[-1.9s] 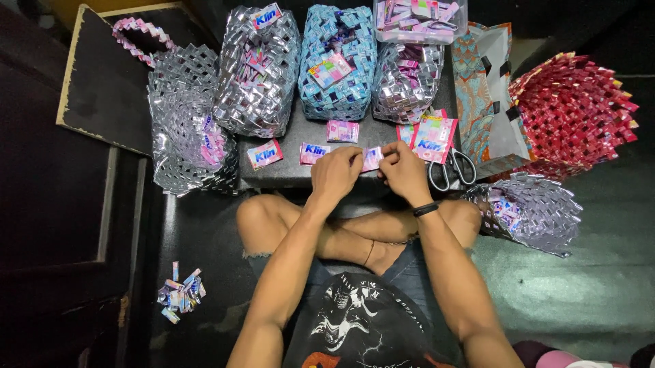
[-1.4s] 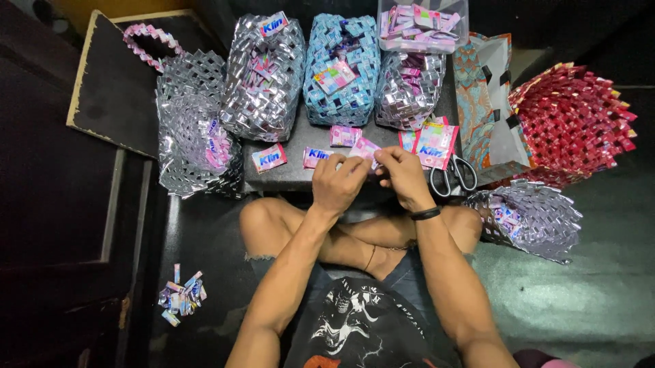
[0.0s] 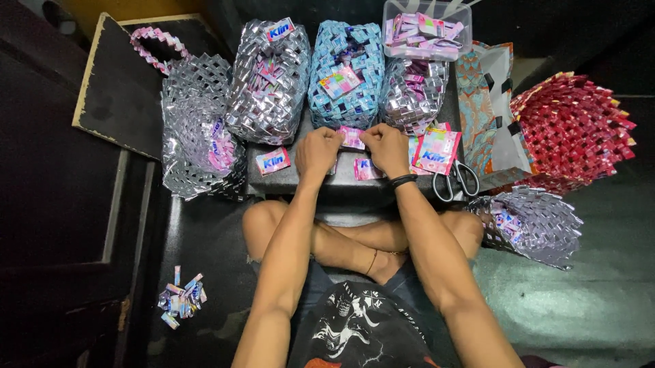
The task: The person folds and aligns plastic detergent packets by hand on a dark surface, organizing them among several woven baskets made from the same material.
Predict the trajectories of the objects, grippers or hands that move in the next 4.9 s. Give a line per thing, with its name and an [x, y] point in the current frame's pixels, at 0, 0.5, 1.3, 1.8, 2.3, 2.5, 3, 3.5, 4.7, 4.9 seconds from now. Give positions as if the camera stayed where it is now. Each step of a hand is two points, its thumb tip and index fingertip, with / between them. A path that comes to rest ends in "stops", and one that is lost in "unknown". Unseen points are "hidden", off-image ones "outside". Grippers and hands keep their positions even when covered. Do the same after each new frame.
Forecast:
Klin logo packet piece: [367, 169] [367, 169] [376, 168] [375, 170] [373, 179] [374, 178] [375, 176] [379, 178] [324, 158] [322, 160]
left hand: [339, 140]/[336, 142] [337, 142]/[334, 147] [369, 182]/[365, 163] [368, 182]/[363, 164] [368, 193]/[364, 172] [369, 190]/[367, 164] [365, 185]/[366, 166] [367, 176]/[368, 174] [312, 157]/[306, 154] [310, 158]/[305, 156]
right hand: [363, 139]/[367, 138] [362, 141]/[366, 140] [384, 181]/[390, 166] [381, 180]/[389, 166] [380, 191]/[384, 173] [380, 192]/[383, 171] [379, 191]/[384, 170] [377, 191]/[384, 170] [341, 160]/[343, 165] [338, 161]/[344, 167]

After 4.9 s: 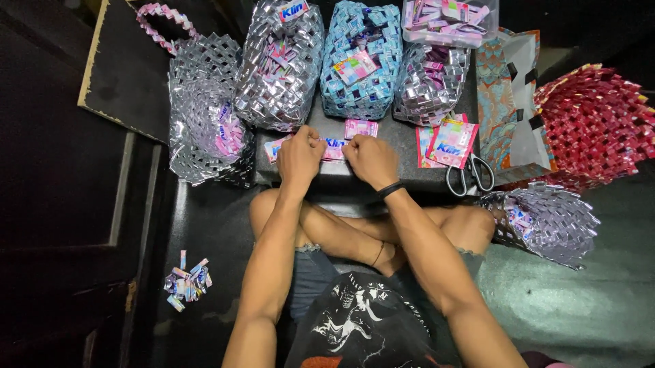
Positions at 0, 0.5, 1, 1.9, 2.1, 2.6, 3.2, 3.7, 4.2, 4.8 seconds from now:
pink packet piece: hidden hidden [379, 162] [381, 162] [381, 162] [380, 163] [381, 164] [385, 165] [370, 149] [380, 150]
left hand: [321, 145]/[316, 142] [321, 149]/[316, 144] [370, 169]/[363, 157] [370, 167]/[365, 154] [371, 167]/[366, 152] [373, 169]/[368, 150] [375, 167]/[379, 147] [378, 165]/[385, 154] [361, 154]/[363, 146] [378, 161]/[376, 143]
right hand: [350, 148]/[355, 156] [346, 152]/[353, 155] [387, 175]/[392, 155] [387, 175]/[393, 157] [386, 176]/[391, 159] [387, 177]/[390, 160] [386, 175]/[391, 161] [393, 171]/[391, 162] [394, 167]/[384, 156] [379, 154]/[379, 147]

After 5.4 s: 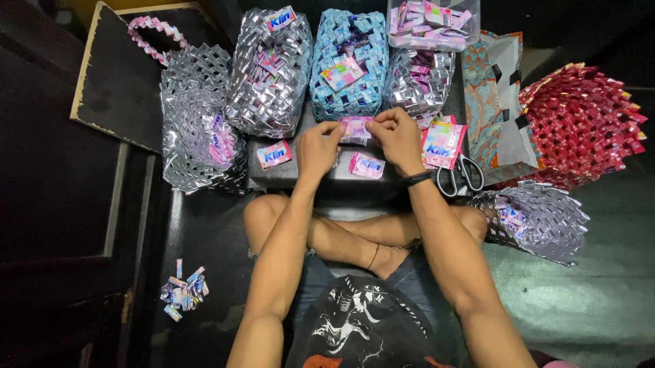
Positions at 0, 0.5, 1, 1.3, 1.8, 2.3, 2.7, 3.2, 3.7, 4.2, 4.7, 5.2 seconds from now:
Klin logo packet piece: [367, 166] [367, 166] [367, 166] [373, 169] [372, 168] [378, 151] [324, 150] [320, 156] stops
left hand: [342, 131]/[341, 130] [341, 136]/[332, 133] [347, 142]/[348, 137] [360, 177]/[362, 158] [360, 177]/[359, 157] [357, 169]/[354, 145] [311, 153]/[307, 151] [310, 162]/[303, 160] [354, 174]/[353, 158] [357, 176]/[356, 160] stops
right hand: [369, 127]/[377, 123] [364, 136]/[371, 133] [376, 136]/[378, 135] [382, 178]/[389, 161] [381, 180]/[390, 167] [391, 157]/[394, 158] [338, 152]/[344, 155] [335, 157]/[344, 162] [376, 178]/[383, 158] [380, 179]/[388, 163] [378, 179]/[389, 166] [380, 175]/[383, 161]

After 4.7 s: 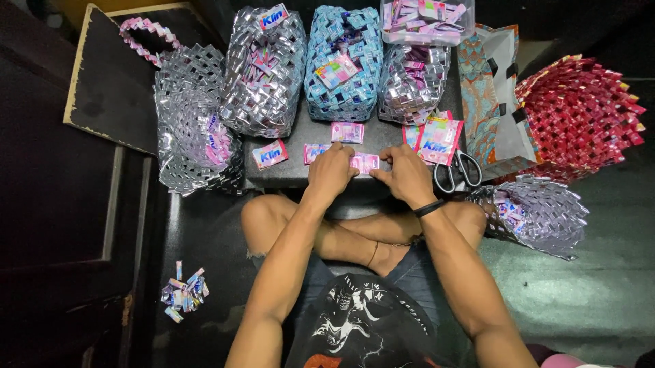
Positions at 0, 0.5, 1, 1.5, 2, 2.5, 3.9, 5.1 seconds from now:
pink packet piece: [365, 163] [366, 161] [364, 160] [363, 161] [347, 127] stops
Klin logo packet piece: hidden hidden hidden hidden [360, 163] [360, 163] [364, 156] [318, 150]
left hand: [353, 172]/[351, 157] [357, 173]/[350, 159] [359, 175]/[350, 162] [360, 175]/[351, 162] [334, 131]/[327, 129] [334, 134]/[326, 129] [365, 172]/[359, 154] [305, 154]/[302, 153]
right hand: [374, 175]/[385, 161] [376, 170]/[379, 157] [378, 165]/[379, 153] [374, 163]/[377, 162] [361, 130]/[366, 135] [359, 134]/[367, 139] [373, 162]/[378, 163] [330, 152]/[340, 158]

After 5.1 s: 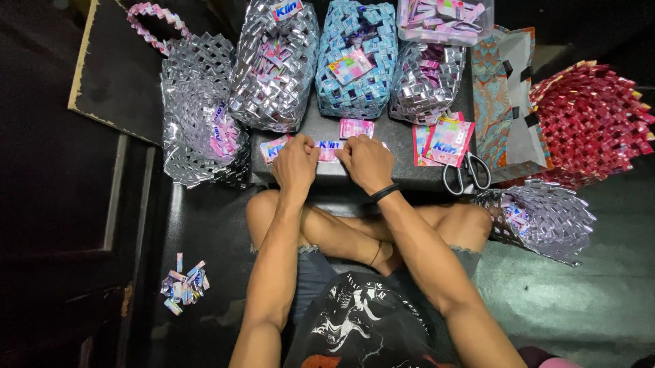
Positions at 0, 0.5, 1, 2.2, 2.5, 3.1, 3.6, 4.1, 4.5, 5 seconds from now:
pink packet piece: hidden [377, 154] [380, 154] [390, 141] [368, 142] [357, 124] [356, 129] [357, 125] [357, 125] hidden
pink packet piece: hidden hidden hidden [377, 162] [377, 162] [377, 162] [377, 162] [382, 155] [376, 144] [357, 122]
left hand: [315, 151]/[312, 149] [375, 169]/[365, 151] [375, 169]/[366, 152] [371, 145]/[369, 143] [356, 141]/[352, 137] [346, 124]/[335, 122] [345, 130]/[335, 127] [370, 169]/[361, 152] [363, 148]/[356, 140] [343, 123]/[336, 119]
right hand: [342, 150]/[351, 157] [389, 149]/[396, 143] [383, 160]/[389, 146] [404, 137]/[403, 141] [379, 143]/[383, 146] [369, 126]/[377, 135] [370, 129]/[380, 136] [382, 162]/[397, 147] [382, 140]/[383, 139] [368, 127]/[373, 128]

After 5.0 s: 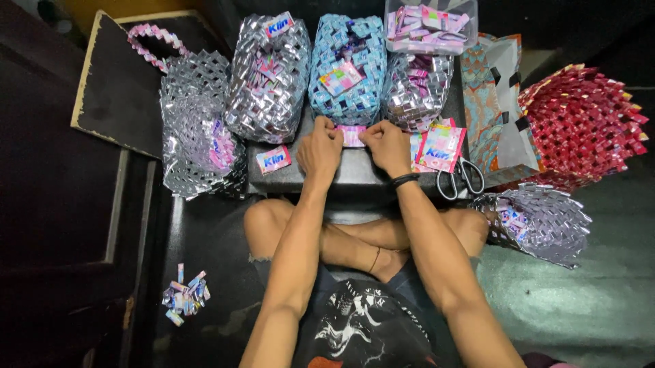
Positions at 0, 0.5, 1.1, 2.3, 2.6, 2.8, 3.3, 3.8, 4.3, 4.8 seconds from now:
stack of pink packet pieces: [351, 138] [351, 138] [366, 142] [383, 161] [383, 165] [383, 165] [369, 160] [359, 140] stops
stack of Klin logo packet pieces: [327, 169] [327, 169] [327, 169] [327, 169] [327, 169] [327, 169] [327, 169] [327, 169] [328, 166] [328, 183]
Klin logo packet piece: [325, 159] [325, 159] [325, 159] [325, 159] [325, 159] [325, 159] [325, 159] [325, 159] [328, 160] [328, 174]
left hand: [338, 135]/[331, 131] [340, 132]/[324, 137] [358, 145]/[344, 137] [374, 164]/[375, 150] [377, 166]/[378, 154] [374, 165]/[375, 159] [363, 160]/[359, 154] [320, 136]/[316, 133] [324, 177]/[322, 151] [321, 190]/[320, 166]
right hand: [363, 139]/[369, 139] [361, 139]/[370, 137] [374, 145]/[382, 139] [389, 168]/[387, 141] [389, 169]/[383, 151] [384, 169]/[387, 158] [378, 159]/[378, 158] [370, 142]/[371, 140] [355, 158]/[360, 154] [354, 176]/[359, 168]

